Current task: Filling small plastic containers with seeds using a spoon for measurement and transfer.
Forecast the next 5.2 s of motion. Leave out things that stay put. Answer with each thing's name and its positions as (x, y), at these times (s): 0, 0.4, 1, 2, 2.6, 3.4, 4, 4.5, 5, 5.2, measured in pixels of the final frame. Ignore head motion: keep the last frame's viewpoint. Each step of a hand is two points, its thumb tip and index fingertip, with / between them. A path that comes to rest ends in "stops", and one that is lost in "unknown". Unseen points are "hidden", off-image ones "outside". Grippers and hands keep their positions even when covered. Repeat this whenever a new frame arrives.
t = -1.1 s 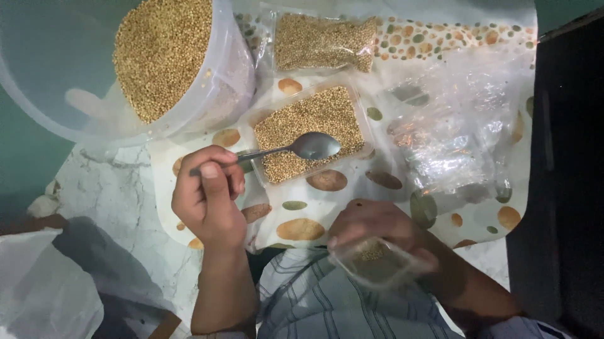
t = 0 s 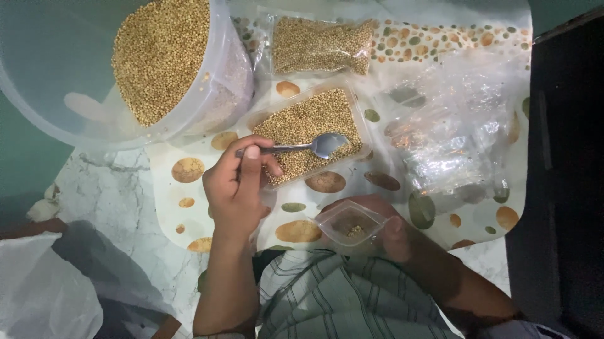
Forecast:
metal spoon: (297, 148) (282, 150) (298, 191) (273, 150) (285, 187) (281, 153) (268, 169) (276, 173) (279, 161) (278, 158)
small clear zip bag: (353, 229) (354, 225) (353, 222) (351, 221) (352, 220) (349, 225) (348, 224) (342, 224) (319, 247) (305, 263)
left hand: (250, 146)/(272, 145) (221, 149)/(247, 148) (218, 189)/(252, 188) (215, 140)/(240, 145) (203, 191)/(242, 189) (233, 147)/(255, 149) (187, 172)/(220, 169) (191, 183)/(229, 178) (220, 161)/(244, 161) (216, 159)/(239, 159)
right hand: (389, 216)/(318, 195) (381, 213)/(313, 191) (398, 231)/(329, 206) (398, 240)/(334, 213) (397, 242)/(337, 213) (388, 239)/(332, 219) (383, 248)/(324, 238) (366, 244)/(308, 241) (357, 243)/(299, 241) (341, 261)/(293, 252)

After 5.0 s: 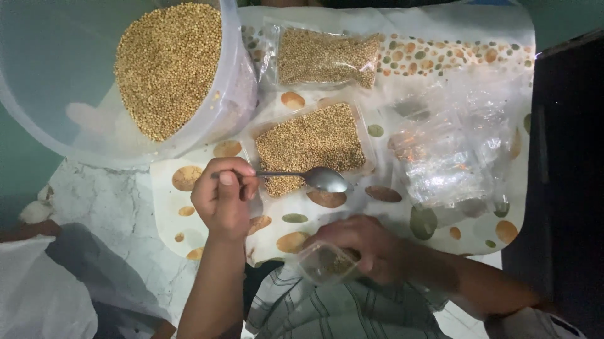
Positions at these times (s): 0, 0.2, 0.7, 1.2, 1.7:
metal spoon: (287, 174) (285, 171) (280, 169) (273, 172) (280, 168)
small clear zip bag: (327, 263) (314, 280) (290, 290) (293, 283) (322, 273)
left hand: (228, 174)/(250, 173) (224, 172)/(245, 171) (220, 175)/(242, 171) (209, 175)/(239, 171) (216, 175)/(247, 169)
right hand: (369, 263)/(305, 254) (352, 281)/(299, 267) (324, 290)/(278, 273) (332, 281)/(271, 263) (349, 269)/(300, 256)

